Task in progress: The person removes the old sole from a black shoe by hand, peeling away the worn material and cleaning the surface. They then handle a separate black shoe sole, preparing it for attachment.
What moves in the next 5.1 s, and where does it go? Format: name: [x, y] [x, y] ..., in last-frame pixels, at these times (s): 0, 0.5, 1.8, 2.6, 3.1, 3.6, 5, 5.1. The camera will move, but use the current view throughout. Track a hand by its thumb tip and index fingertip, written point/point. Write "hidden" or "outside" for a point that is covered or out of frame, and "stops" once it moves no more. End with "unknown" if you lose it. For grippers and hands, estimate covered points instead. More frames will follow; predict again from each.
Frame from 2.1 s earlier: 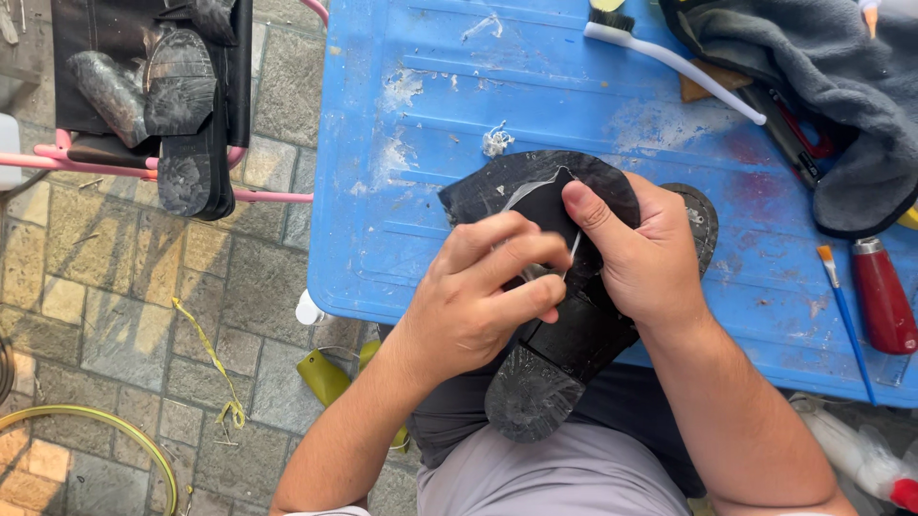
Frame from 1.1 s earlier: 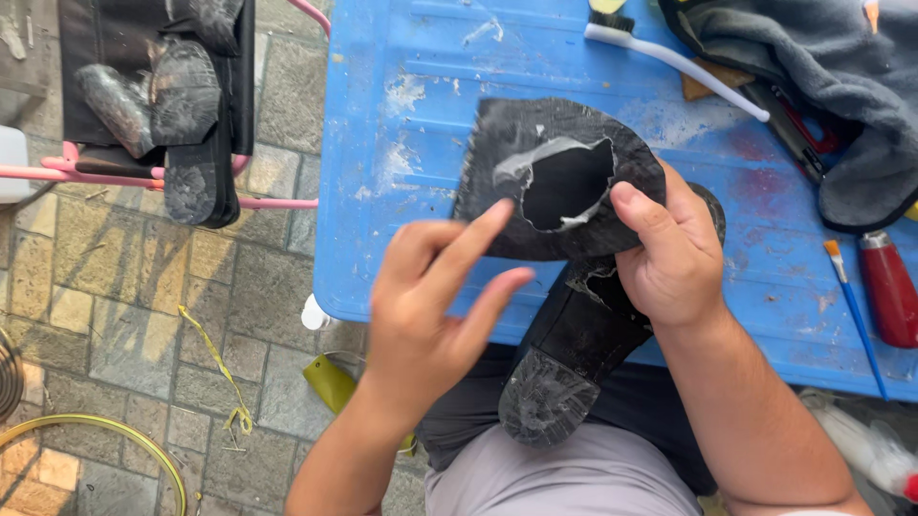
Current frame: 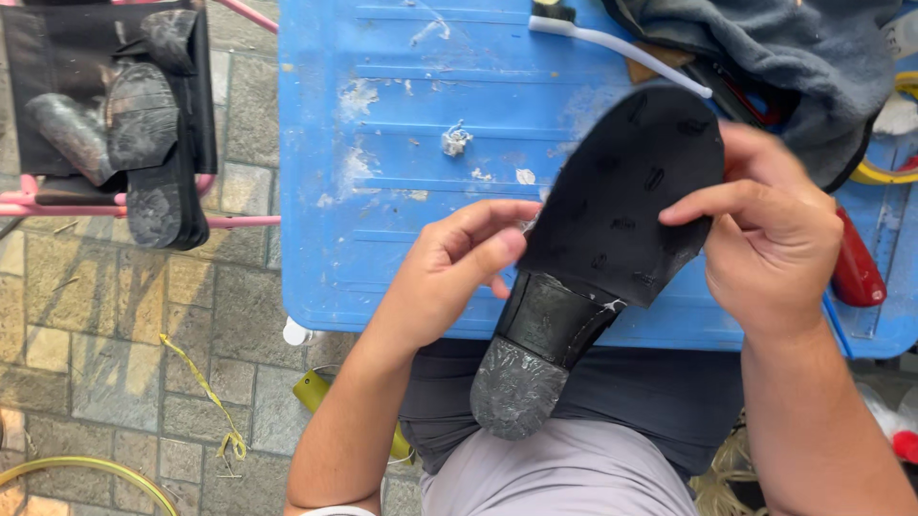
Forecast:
black leather loafer: [577, 290] [569, 308] [562, 287] [563, 299] [586, 331] [600, 329] [634, 309] [631, 306]
black rubber half-sole with peeling film: [628, 198] [608, 230] [589, 221] [629, 238] [658, 277] [660, 294] [686, 318] [683, 305]
left hand: [519, 237]/[541, 207] [517, 262]/[525, 245] [525, 278]/[545, 163] [532, 261]/[538, 210] [562, 322]/[565, 284] [570, 344]/[567, 313] [645, 342]/[632, 285] [646, 323]/[627, 287]
right hand: [702, 198]/[669, 197] [634, 322]/[672, 217] [606, 325]/[653, 266] [628, 338]/[714, 295] [688, 362]/[730, 293] [679, 376]/[722, 311] [669, 378]/[712, 327] [698, 347]/[732, 312]

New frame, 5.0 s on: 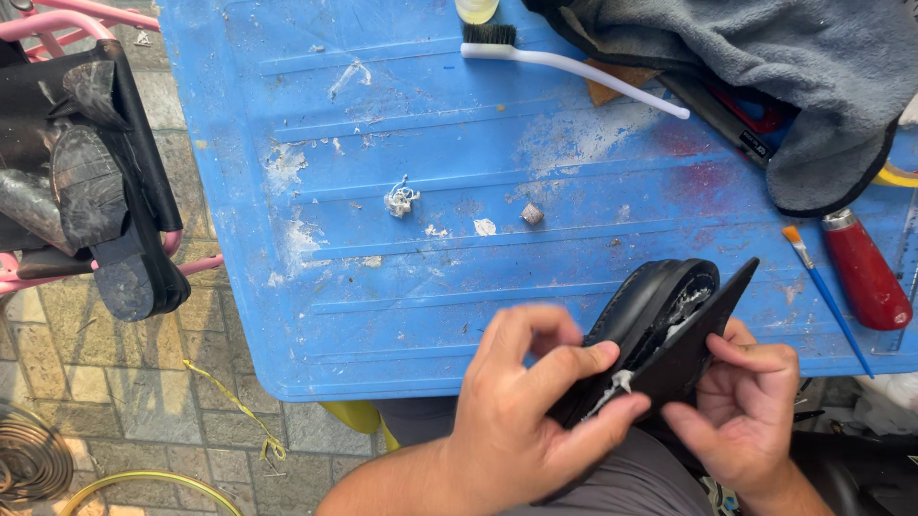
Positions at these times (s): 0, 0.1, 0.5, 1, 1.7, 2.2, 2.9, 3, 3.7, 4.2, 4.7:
black leather loafer: [620, 351] [616, 350] [535, 440] [522, 359] [627, 353] [593, 376] [507, 349] [488, 338] [468, 270] [390, 225] [384, 245]
black rubber half-sole with peeling film: [686, 351] [680, 336] [545, 361] [517, 405] [679, 315] [635, 289] [850, 306] [840, 236] [739, 282] [724, 323] [673, 361]
left hand: [629, 403]/[606, 343] [629, 382]/[600, 347] [497, 369]/[493, 298] [464, 389]/[464, 346] [665, 446]/[659, 353] [646, 456]/[578, 318] [493, 394]/[457, 221] [467, 364]/[446, 191] [439, 294]/[458, 195] [379, 266]/[343, 185] [434, 267]/[374, 218]
right hand: [677, 403]/[724, 342] [707, 368]/[748, 321] [592, 386]/[632, 339] [532, 431]/[593, 391] [650, 304]/[647, 236] [616, 283]/[649, 222] [821, 287]/[892, 245] [812, 283]/[912, 214] [758, 285]/[736, 244] [695, 315]/[622, 335] [671, 331]/[594, 381]

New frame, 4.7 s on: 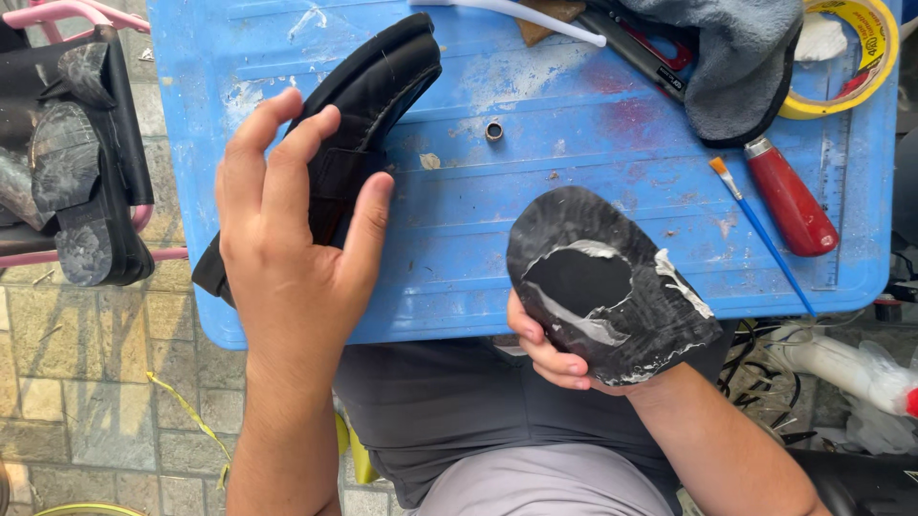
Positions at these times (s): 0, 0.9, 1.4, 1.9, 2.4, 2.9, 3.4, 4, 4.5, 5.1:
black leather loafer: [341, 165] [327, 192] stops
black rubber half-sole with peeling film: [605, 290] [561, 286] [533, 268] [520, 291] [520, 285] [515, 287] stops
left hand: [384, 180]/[328, 118] [522, 250]/[509, 245] [480, 216]/[476, 218] [502, 225]/[493, 223] [500, 248]/[489, 226] [466, 238]/[463, 242] [489, 254]/[478, 227] [469, 241]/[466, 234] [481, 235]/[479, 217] [479, 224]/[471, 219]
right hand: [602, 261]/[538, 316] [692, 263]/[708, 230] [531, 313]/[515, 274] [503, 255]/[500, 241] [531, 204]/[537, 202] [489, 253]/[479, 234] [505, 218]/[510, 211] [495, 229]/[506, 224] [511, 215]/[520, 209] [507, 217]/[506, 210]

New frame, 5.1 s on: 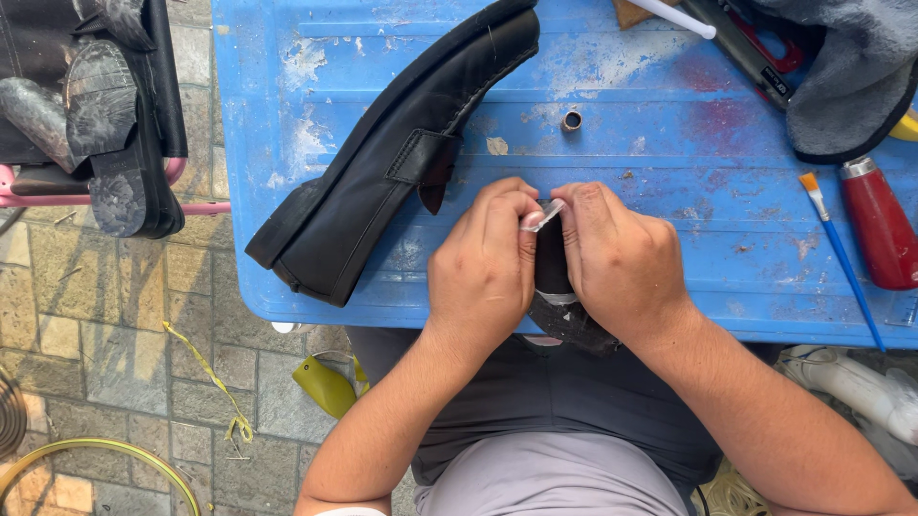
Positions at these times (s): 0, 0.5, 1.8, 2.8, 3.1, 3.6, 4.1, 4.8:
black rubber half-sole with peeling film: [556, 280] [557, 281] [563, 284] [554, 294] [579, 307] [569, 327] [593, 321] [580, 315]
left hand: [535, 210]/[527, 203] [535, 210]/[529, 199] [524, 226]/[523, 221] [601, 319]/[611, 278] [592, 292]/[565, 303] [573, 286]/[533, 301] [583, 305]/[541, 319] [624, 352]/[654, 321]
right hand: [563, 205]/[562, 196] [564, 202]/[574, 199] [570, 241]/[574, 219] [624, 306]/[623, 281] [600, 320]/[601, 301] [603, 322]/[590, 319] [639, 314]/[633, 316] [656, 309]/[659, 311]

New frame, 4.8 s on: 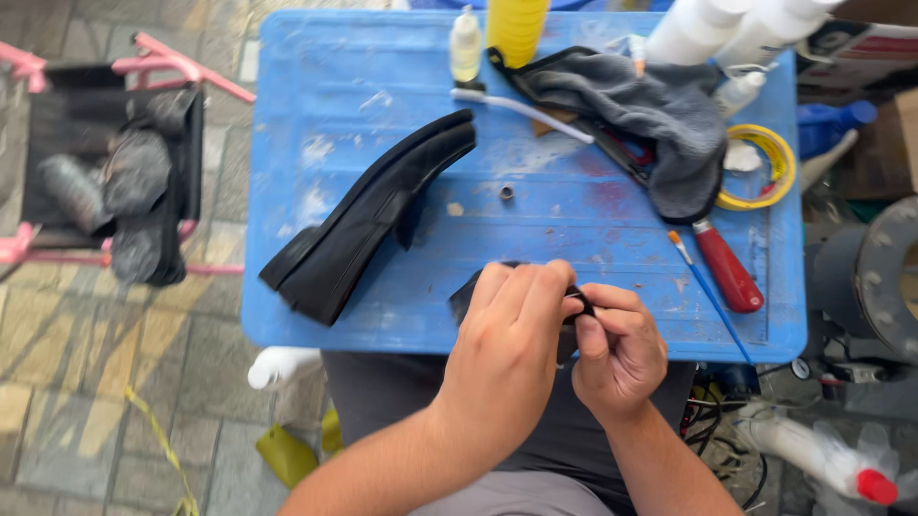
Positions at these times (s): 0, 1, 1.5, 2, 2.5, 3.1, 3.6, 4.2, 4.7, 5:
black rubber half-sole with peeling film: [531, 308] [577, 313] [556, 321] [567, 297] [584, 275] [572, 282] [595, 254] [584, 247] [549, 251] [541, 253]
left hand: [558, 323]/[571, 289] [582, 284]/[575, 271] [534, 238]/[525, 227] [513, 250]/[519, 235] [564, 307]/[577, 272] [549, 299]/[549, 284] [550, 287]/[542, 260] [570, 319]/[583, 296] [586, 302]/[583, 278] [578, 312]/[569, 297]
right hand: [588, 313]/[592, 316] [588, 311]/[606, 282] [587, 302]/[598, 283] [624, 265]/[629, 246] [610, 264]/[592, 234] [594, 271]/[576, 254] [628, 260]/[622, 233] [672, 281]/[597, 247] [642, 364]/[578, 259] [626, 384]/[557, 282]

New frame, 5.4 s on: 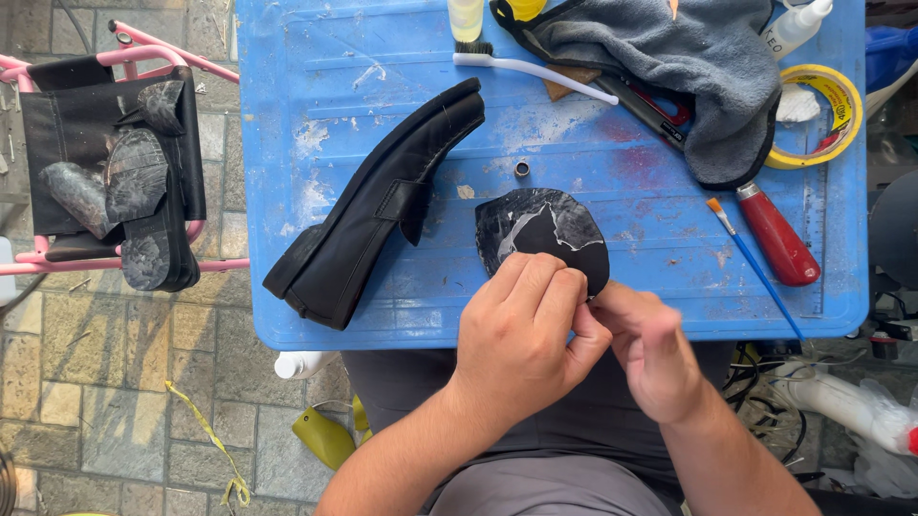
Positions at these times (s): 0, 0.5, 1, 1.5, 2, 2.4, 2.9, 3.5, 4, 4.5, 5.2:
black rubber half-sole with peeling film: [542, 247] [543, 251] [549, 249] [549, 221] [557, 233] [554, 232] [594, 215] [585, 222] [596, 224] [616, 227] [578, 255]
left hand: [580, 305]/[575, 291] [576, 307]/[575, 292] [552, 321]/[551, 309] [604, 294]/[545, 270] [553, 308]/[525, 317] [508, 290]/[504, 315] [530, 285]/[503, 281] [568, 292]/[562, 276] [529, 272]/[520, 274] [404, 265]/[415, 266] [514, 274]/[523, 249]
right hand: [678, 322]/[563, 292] [611, 268]/[607, 282] [623, 260]/[616, 276] [618, 273]/[622, 292] [621, 272]/[628, 282] [619, 265]/[629, 274] [672, 230]/[674, 246] [614, 256]/[609, 238] [623, 264]/[618, 231] [648, 264]/[651, 229] [669, 288]/[694, 197]

